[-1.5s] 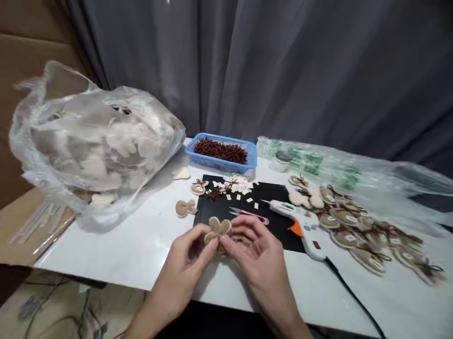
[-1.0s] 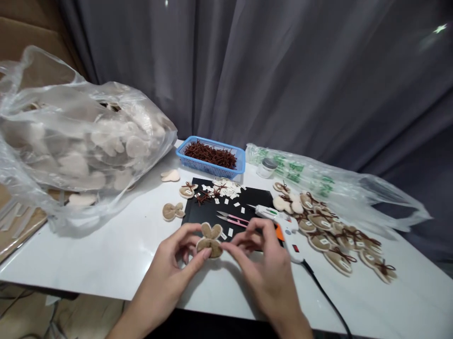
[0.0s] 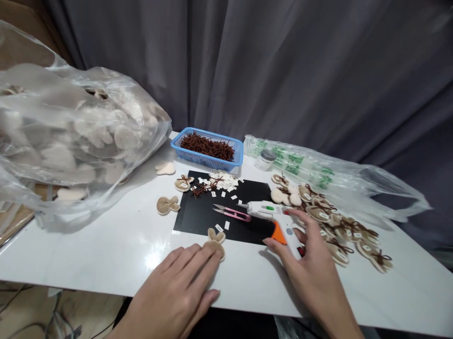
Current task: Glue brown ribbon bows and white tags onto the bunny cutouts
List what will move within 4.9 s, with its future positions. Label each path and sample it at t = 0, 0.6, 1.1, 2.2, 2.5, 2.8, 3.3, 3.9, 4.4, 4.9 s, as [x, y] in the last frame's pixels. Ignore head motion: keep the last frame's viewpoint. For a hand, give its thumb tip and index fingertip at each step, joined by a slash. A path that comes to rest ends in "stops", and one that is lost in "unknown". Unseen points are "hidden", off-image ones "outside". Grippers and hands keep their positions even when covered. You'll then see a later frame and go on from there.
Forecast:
tan plush bunny cutout: [215, 245] [218, 240] stops
white hot glue gun with orange trigger: [279, 219] [264, 245] [263, 246] [265, 244] [266, 244] [267, 244] [267, 244] [267, 243] [283, 238] [284, 225]
left hand: [217, 286]/[225, 254] [227, 287]/[230, 250] [229, 297]/[234, 245] [227, 291]/[233, 247] [228, 288]/[232, 247] [227, 286]/[232, 247] [227, 287]/[232, 247] [230, 289]/[232, 247] [225, 285]/[230, 247] [224, 279]/[230, 248]
right hand: [270, 232]/[287, 212] [258, 262]/[283, 239] [264, 262]/[283, 232] [268, 263]/[281, 231] [271, 261]/[282, 230] [271, 261]/[283, 229] [271, 262]/[281, 229] [266, 259]/[274, 233] [277, 253]/[290, 228] [278, 234]/[293, 224]

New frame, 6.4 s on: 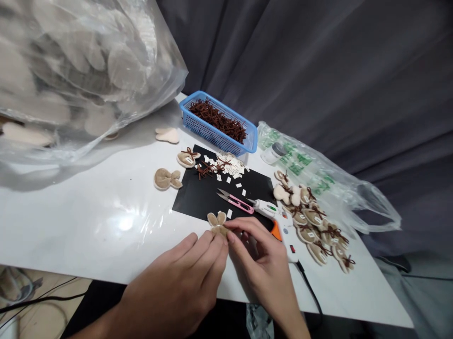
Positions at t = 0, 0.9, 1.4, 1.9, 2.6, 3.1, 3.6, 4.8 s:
brown ribbon bow: hidden hidden [220, 165] [242, 173] [255, 213] [256, 241] [256, 241] [250, 238]
left hand: [212, 274]/[229, 244] [213, 274]/[229, 244] [211, 269]/[226, 239] [214, 272]/[226, 239] [208, 264]/[227, 241] [210, 266]/[228, 244] stops
right hand: [229, 231]/[222, 228] [232, 229]/[226, 227] [220, 169]/[217, 163] [241, 176]/[238, 179] [261, 217]/[248, 216] [261, 229]/[253, 225] [259, 216]/[254, 220] [254, 238]/[249, 243]

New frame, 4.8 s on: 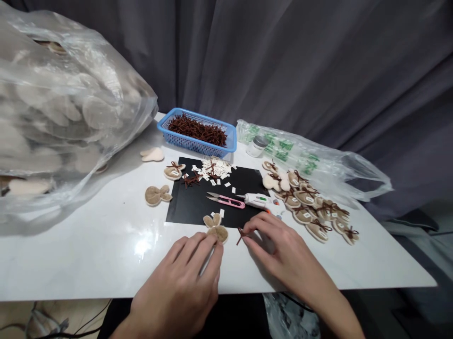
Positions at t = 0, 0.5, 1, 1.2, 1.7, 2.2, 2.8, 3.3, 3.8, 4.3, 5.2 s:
brown ribbon bow: [242, 234] [240, 236] [244, 226] [236, 224] [230, 223] [258, 228] [247, 238] [245, 235] [217, 227] [212, 227] [212, 227]
left hand: [211, 268]/[223, 244] [209, 268]/[223, 244] [208, 269]/[223, 245] [209, 269]/[221, 244] [209, 270]/[222, 244] [208, 271]/[221, 246] [200, 269]/[222, 243] [207, 265]/[223, 243] [213, 272]/[223, 244] [214, 274]/[222, 246] [214, 276]/[222, 249]
right hand: [247, 234]/[243, 239] [246, 235]/[242, 242] [251, 228]/[244, 224] [244, 223]/[236, 222] [232, 222]/[227, 216] [262, 223]/[257, 224] [261, 235]/[248, 235] [249, 233]/[243, 238] [222, 225]/[217, 227] [217, 226]/[211, 230] [215, 224]/[210, 230]

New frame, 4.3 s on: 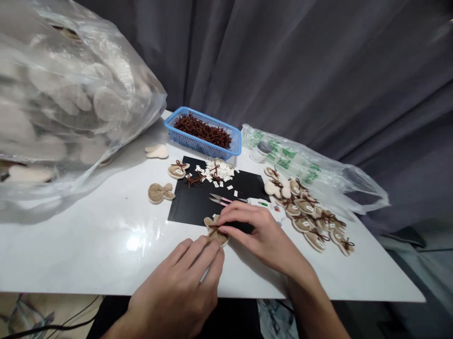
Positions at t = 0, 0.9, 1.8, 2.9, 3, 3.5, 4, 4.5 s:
left hand: [214, 276]/[223, 248] [214, 278]/[222, 250] [210, 270]/[223, 245] [211, 267]/[223, 244] [210, 267]/[223, 245] [210, 270]/[225, 251] [209, 270]/[228, 252] [204, 247]/[208, 228]
right hand: [219, 227]/[214, 231] [218, 225]/[212, 231] [218, 226]/[218, 232] [222, 229]/[223, 239] [222, 229]/[223, 241] [226, 235]/[215, 237] [227, 234]/[219, 227] [220, 246]/[217, 217]

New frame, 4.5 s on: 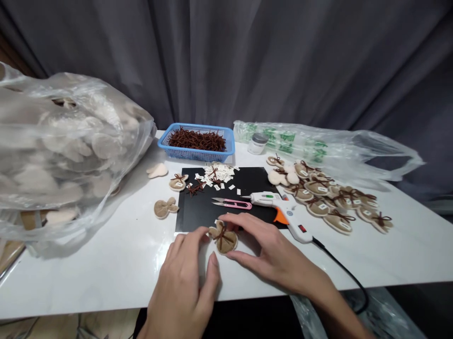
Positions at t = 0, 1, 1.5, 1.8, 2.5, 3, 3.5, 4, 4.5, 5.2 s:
tan plush bunny cutout: [224, 238] [212, 265] [206, 244] [206, 242] [192, 237] [188, 242] [190, 236] [189, 236] [194, 240] [212, 232]
brown ribbon bow: [223, 236] [210, 261] [208, 247] [206, 246] [197, 241] [194, 243] [191, 237] [190, 236] [194, 239] [211, 231]
left hand: [210, 252]/[212, 234] [206, 244]/[205, 220] [202, 253]/[201, 217] [200, 250]/[199, 211] [197, 237]/[196, 255] [193, 235]/[193, 253] [176, 232]/[187, 217] [193, 238]/[183, 207] [200, 243]/[194, 213] [214, 275]/[226, 249]
right hand: [229, 249]/[219, 222] [217, 281]/[196, 243] [216, 254]/[212, 221] [215, 251]/[211, 223] [211, 244]/[206, 239] [249, 218]/[250, 225] [193, 251]/[190, 236] [205, 240]/[202, 240] [212, 237]/[208, 246] [277, 210]/[290, 197]

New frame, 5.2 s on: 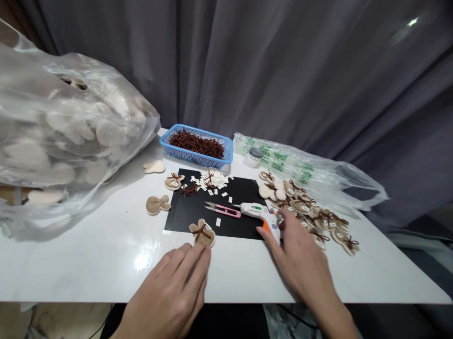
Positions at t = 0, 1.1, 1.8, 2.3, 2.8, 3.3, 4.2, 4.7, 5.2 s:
white hot glue gun with orange trigger: [268, 218] [258, 230] [255, 230] [252, 231] [251, 232] [251, 232] [254, 230] stops
right hand: [266, 222]/[278, 212] [254, 233]/[268, 209] [252, 240]/[264, 211] [250, 243]/[259, 211] [251, 242]/[257, 212] [254, 242]/[256, 213] [257, 240]/[259, 212] stops

